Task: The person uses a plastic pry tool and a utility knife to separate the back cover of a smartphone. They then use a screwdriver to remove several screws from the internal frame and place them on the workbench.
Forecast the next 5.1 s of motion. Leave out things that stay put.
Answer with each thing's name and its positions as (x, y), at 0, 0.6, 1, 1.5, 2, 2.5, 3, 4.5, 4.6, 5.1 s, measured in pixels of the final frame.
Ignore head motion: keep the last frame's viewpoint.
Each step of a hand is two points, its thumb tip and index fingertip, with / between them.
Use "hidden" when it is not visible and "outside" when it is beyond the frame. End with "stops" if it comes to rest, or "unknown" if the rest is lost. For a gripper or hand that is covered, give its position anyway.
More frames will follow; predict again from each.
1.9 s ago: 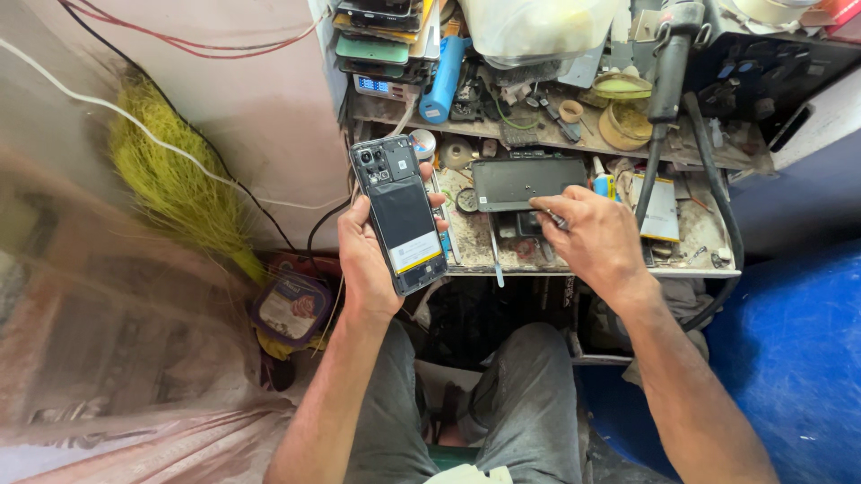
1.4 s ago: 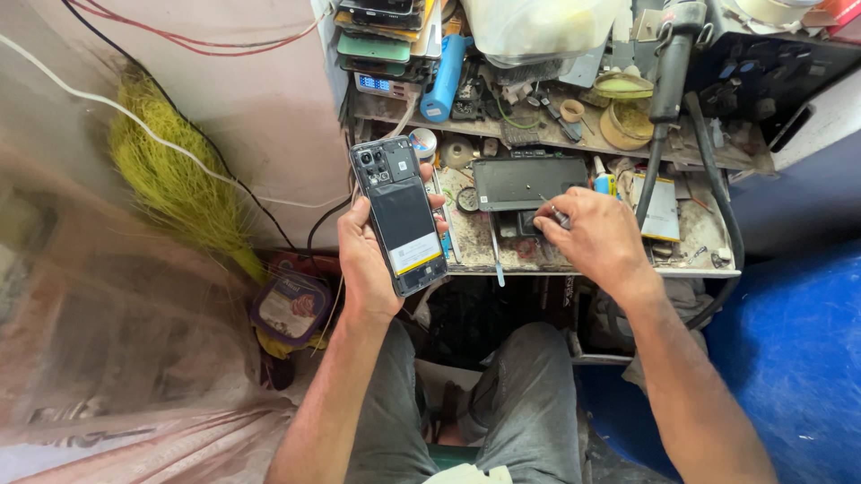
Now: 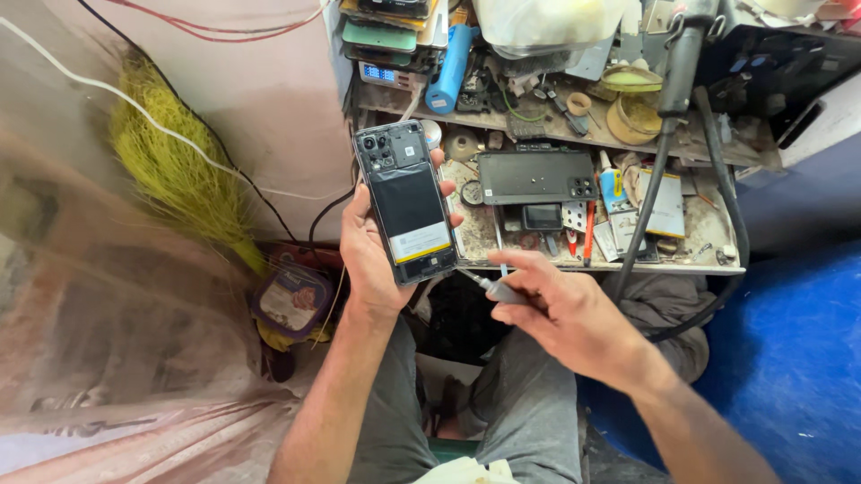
smartphone with exposed battery: (406, 202) (409, 204) (419, 204) (434, 182) (441, 177) (436, 178) (434, 179) (412, 190) stops
small grey screwdriver: (495, 288) (464, 289) (454, 285) (472, 264) (489, 259) (496, 256) (490, 260) (570, 178) (560, 179) (580, 162)
left hand: (361, 182)/(412, 145) (374, 184)/(419, 148) (394, 190)/(433, 154) (411, 164)/(449, 132) (419, 158)/(457, 129) (408, 156)/(449, 128) (409, 158)/(448, 128) (365, 165)/(420, 134) (365, 165)/(418, 134) (375, 172)/(427, 141)
right hand: (499, 313)/(494, 264) (461, 301)/(462, 279) (455, 301)/(469, 294) (470, 283)/(471, 244) (479, 263)/(477, 237) (485, 270)/(483, 251) (475, 272)/(477, 251) (558, 180)/(562, 175) (553, 179)/(558, 173) (562, 173)/(561, 149)

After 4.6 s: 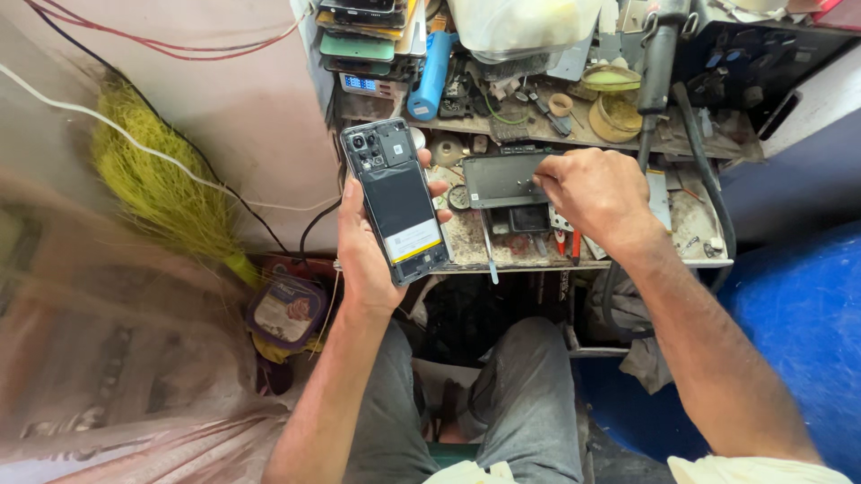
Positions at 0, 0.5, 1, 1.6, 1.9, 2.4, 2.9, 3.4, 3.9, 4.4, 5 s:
smartphone with exposed battery: (396, 200) (400, 203) (400, 206) (414, 207) (412, 204) (407, 198) (400, 199) (393, 207) (390, 209) (391, 209) (410, 208)
small grey screwdriver: (543, 181) (562, 165) (478, 283) (454, 275) (463, 268) (468, 270) (490, 258) (554, 183) (545, 164) (475, 279) (454, 271)
left hand: (347, 177)/(400, 143) (358, 183)/(409, 150) (353, 183)/(401, 148) (385, 195)/(426, 159) (385, 192)/(429, 159) (382, 187)/(424, 151) (368, 184)/(410, 151) (356, 189)/(396, 150) (350, 189)/(395, 155) (344, 187)/(397, 151) (381, 198)/(420, 158)
right hand: (536, 182)/(541, 176) (545, 176)/(542, 152) (466, 294)/(464, 278) (453, 288)/(472, 283) (455, 288)/(460, 247) (461, 285)/(459, 245) (486, 266)/(491, 245) (543, 183)/(545, 176) (533, 174)/(529, 156) (464, 290)/(462, 267) (458, 278)/(470, 272)

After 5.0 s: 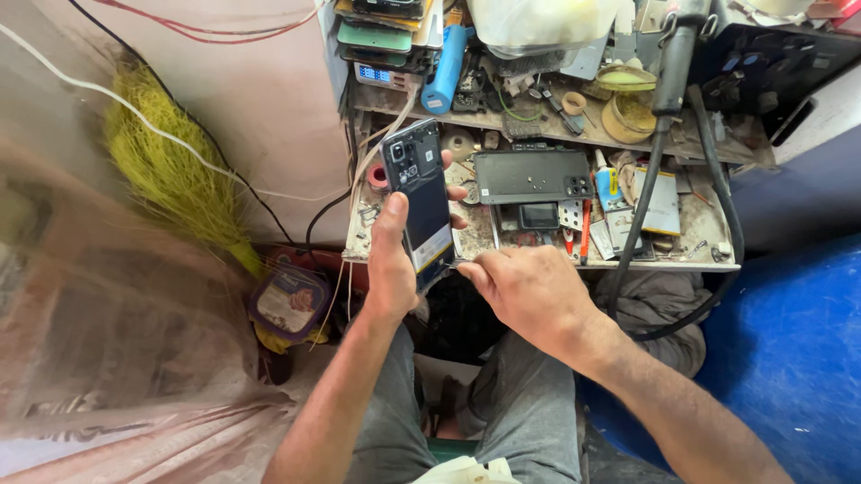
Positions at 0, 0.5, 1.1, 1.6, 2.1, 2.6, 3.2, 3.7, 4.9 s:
smartphone with exposed battery: (418, 203) (412, 198) (409, 196) (388, 196) (392, 202) (395, 202) (396, 205) (412, 203) (405, 196)
small grey screwdriver: (460, 268) (473, 263) (487, 262) (574, 176) (554, 158) (504, 265) (474, 269) (470, 264) (482, 256)
left hand: (390, 192)/(429, 153) (386, 188)/(429, 153) (381, 183)/(419, 145) (353, 181)/(405, 149) (352, 183)/(401, 147) (346, 182)/(405, 149) (353, 186)/(401, 149) (379, 190)/(427, 157) (371, 181)/(411, 145)
right hand: (464, 275)/(476, 269) (464, 281)/(465, 235) (479, 275)/(482, 252) (561, 179)/(560, 173) (545, 166)/(543, 153) (489, 273)/(485, 249) (465, 278)/(464, 257) (462, 276)/(463, 245) (470, 268)/(472, 247)

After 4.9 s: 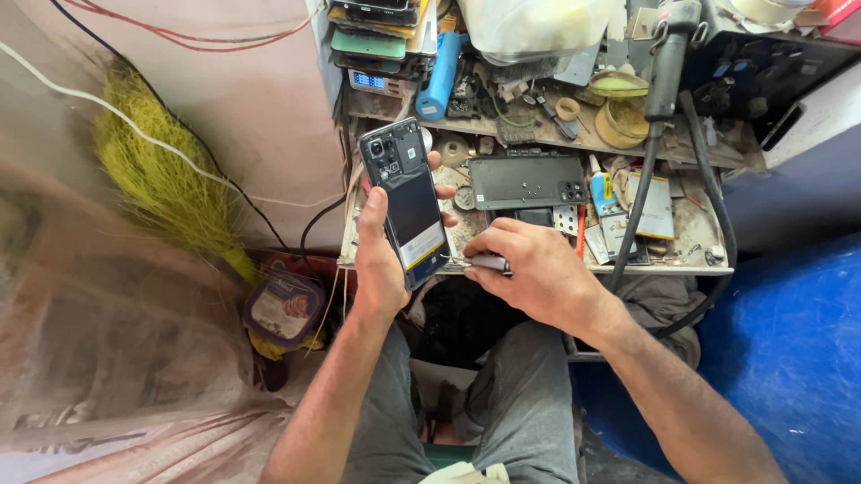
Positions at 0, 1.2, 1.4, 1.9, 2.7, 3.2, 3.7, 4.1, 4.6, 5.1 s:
smartphone with exposed battery: (405, 202) (387, 213) (387, 214) (398, 212) (412, 215) (416, 216) (418, 214) (417, 207) (415, 190) (397, 184)
small grey screwdriver: (482, 261) (543, 175) (556, 163) (502, 278) (464, 268) (466, 266) (486, 264) (491, 257) (493, 236) (508, 222)
left hand: (371, 187)/(410, 150) (346, 196)/(397, 164) (345, 197)/(399, 164) (356, 198)/(405, 160) (398, 213)/(432, 170) (406, 216)/(442, 174) (409, 206)/(440, 162) (405, 200)/(437, 155) (404, 185)/(429, 138) (382, 175)/(415, 137)
right hand: (470, 273)/(471, 252) (541, 178)/(542, 171) (549, 171)/(550, 153) (491, 286)/(484, 262) (465, 276)/(478, 271) (464, 278)/(483, 271) (475, 276)/(476, 245) (475, 262)/(480, 228) (474, 246)/(478, 224) (496, 228)/(500, 208)

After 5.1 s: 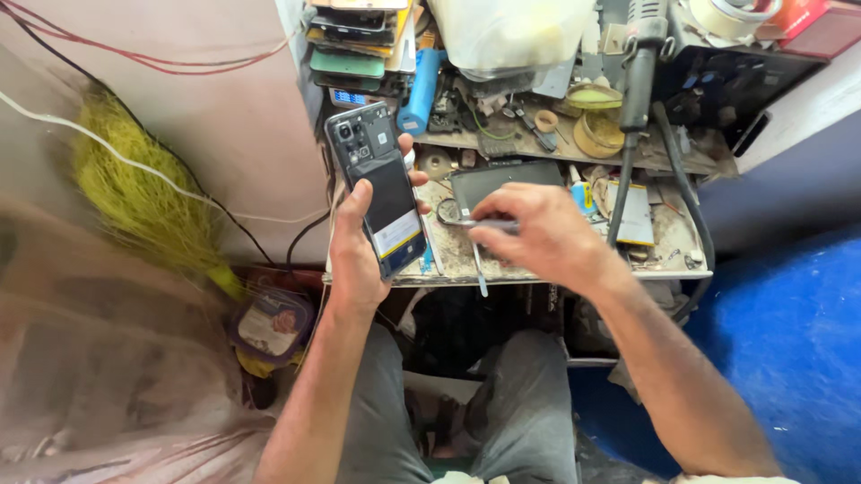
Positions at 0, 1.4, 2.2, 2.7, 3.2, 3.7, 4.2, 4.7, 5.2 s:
smartphone with exposed battery: (377, 190) (353, 209) (358, 204) (367, 194) (368, 194) (332, 207) (330, 212) (337, 232) (333, 242)
small grey screwdriver: (490, 225) (461, 278) (435, 273) (453, 258) (464, 251) (548, 185) (534, 166) (435, 240) hidden
left hand: (361, 181)/(394, 142) (292, 189)/(364, 153) (318, 196)/(376, 157) (326, 180)/(384, 144) (327, 180)/(383, 144) (285, 193)/(346, 152) (283, 199)/(346, 159) (276, 210)/(349, 175) (272, 221)/(345, 185)
right hand: (478, 231)/(482, 212) (449, 288)/(446, 268) (440, 280)/(440, 261) (440, 269)/(441, 232) (452, 263)/(456, 244) (537, 187)/(532, 178) (523, 172)/(526, 164) (434, 251)/(435, 233) (423, 242)/(422, 222)

